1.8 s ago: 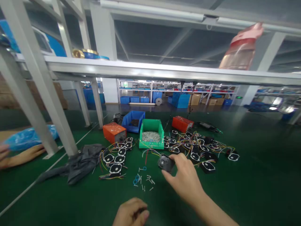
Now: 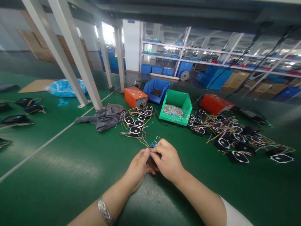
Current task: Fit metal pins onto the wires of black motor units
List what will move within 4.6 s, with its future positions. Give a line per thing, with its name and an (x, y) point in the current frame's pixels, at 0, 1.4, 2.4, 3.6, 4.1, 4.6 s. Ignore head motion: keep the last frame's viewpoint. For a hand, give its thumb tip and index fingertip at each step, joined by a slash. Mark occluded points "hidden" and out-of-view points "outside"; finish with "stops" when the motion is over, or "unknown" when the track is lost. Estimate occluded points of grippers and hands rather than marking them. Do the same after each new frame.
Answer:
black motor unit with wires: (152, 159) (147, 156) (144, 147) (135, 142) (147, 151) (146, 151)
left hand: (150, 148)/(154, 153) (151, 155)/(148, 148) (150, 152)/(142, 141) (138, 142)/(133, 133) (149, 152)/(147, 142) (148, 152)/(147, 143)
right hand: (151, 151)/(149, 155) (168, 156)/(166, 158) (151, 151)/(154, 150) (146, 161)/(146, 164) (155, 143)/(157, 147) (155, 146)/(156, 150)

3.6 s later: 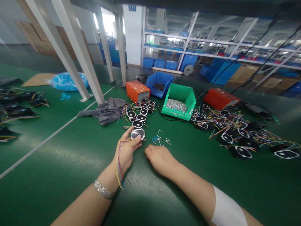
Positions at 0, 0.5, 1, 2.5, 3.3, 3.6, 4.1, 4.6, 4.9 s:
black motor unit with wires: (138, 135) (150, 144) (149, 144) (153, 152) (150, 156) (153, 162) (152, 165) (146, 158) (135, 143)
left hand: (141, 136)/(135, 127) (152, 145)/(150, 136) (151, 145)/(149, 136) (153, 150)/(155, 143) (153, 148)/(149, 146) (155, 155)/(153, 151) (157, 157)/(154, 153) (150, 148)/(145, 148) (134, 136)/(129, 141)
right hand: (148, 154)/(148, 157) (158, 137)/(159, 141) (158, 140)/(159, 143) (157, 141)/(159, 143) (163, 155)/(165, 155) (158, 146)/(160, 147) (155, 151)/(156, 153) (159, 155)/(158, 153) (159, 158)/(158, 156)

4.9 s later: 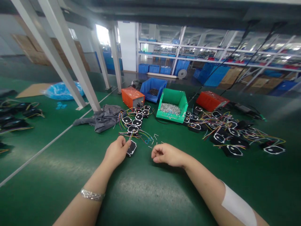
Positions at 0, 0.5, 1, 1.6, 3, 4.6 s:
black motor unit with wires: (130, 148) (131, 146) (127, 133) (124, 131) stops
black motor unit with wires: hidden (195, 125) (195, 127) (158, 152) (139, 149) (127, 143)
left hand: (129, 141)/(124, 147) (138, 148)/(132, 155) (137, 147)/(135, 139) (150, 161)/(151, 141) (133, 139)/(140, 141) (130, 137)/(130, 137)
right hand: (154, 161)/(153, 159) (191, 130)/(194, 124) (193, 131)/(198, 124) (157, 160)/(158, 149) (139, 138)/(139, 142) (148, 150)/(149, 148)

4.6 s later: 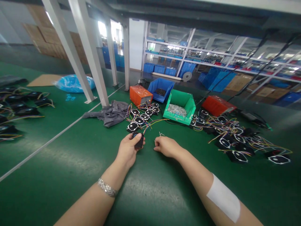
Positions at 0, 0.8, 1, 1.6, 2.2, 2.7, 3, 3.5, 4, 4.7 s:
black motor unit with wires: (138, 140) (147, 142) (150, 145) (153, 145) (152, 144) (150, 143) (150, 142) (150, 142) (150, 142) (150, 145)
left hand: (141, 134)/(140, 135) (153, 147)/(143, 131) (157, 151)/(150, 138) (154, 148)/(152, 139) (154, 147)/(152, 138) (151, 144)/(149, 138) stops
right hand: (155, 149)/(156, 147) (170, 147)/(169, 142) (170, 146)/(169, 147) (169, 150)/(168, 152) (161, 144)/(160, 142) (157, 146)/(157, 145) (159, 144)/(155, 145) (160, 143)/(158, 142) (157, 144)/(157, 143) (163, 143)/(159, 140)

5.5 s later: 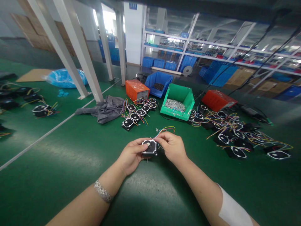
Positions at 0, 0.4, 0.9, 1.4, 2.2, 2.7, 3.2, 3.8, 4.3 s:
black motor unit with wires: (150, 148) (148, 146) (138, 136) (146, 149) (138, 141) (144, 154) (143, 154) (142, 145) (152, 116)
left hand: (149, 145)/(151, 140) (148, 143)/(150, 139) (135, 133)/(135, 132) (147, 143)/(149, 140) (138, 134)/(137, 136) (150, 146)/(148, 146) (150, 147)/(148, 147) (137, 130)/(135, 136) (129, 128)/(128, 132)
right hand: (155, 137)/(155, 140) (155, 139)/(151, 140) (162, 148)/(162, 147) (156, 138)/(154, 136) (156, 153)/(157, 152) (154, 145)/(156, 141) (151, 142)/(156, 144) (146, 154)/(144, 140) (155, 121)/(159, 115)

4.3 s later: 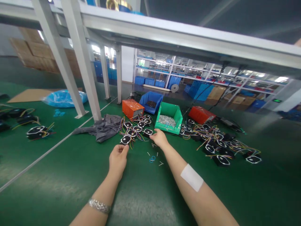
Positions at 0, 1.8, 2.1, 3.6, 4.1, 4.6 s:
black motor unit with wires: hidden (171, 147) (138, 153) (140, 153) stops
left hand: (128, 144)/(127, 149) (147, 154)/(155, 160) (141, 150)/(142, 154) (143, 151)/(144, 153) stops
right hand: (150, 136)/(153, 131) (166, 159)/(169, 144) (163, 123)/(161, 121) (169, 122)/(170, 121) (167, 123)/(169, 122) unknown

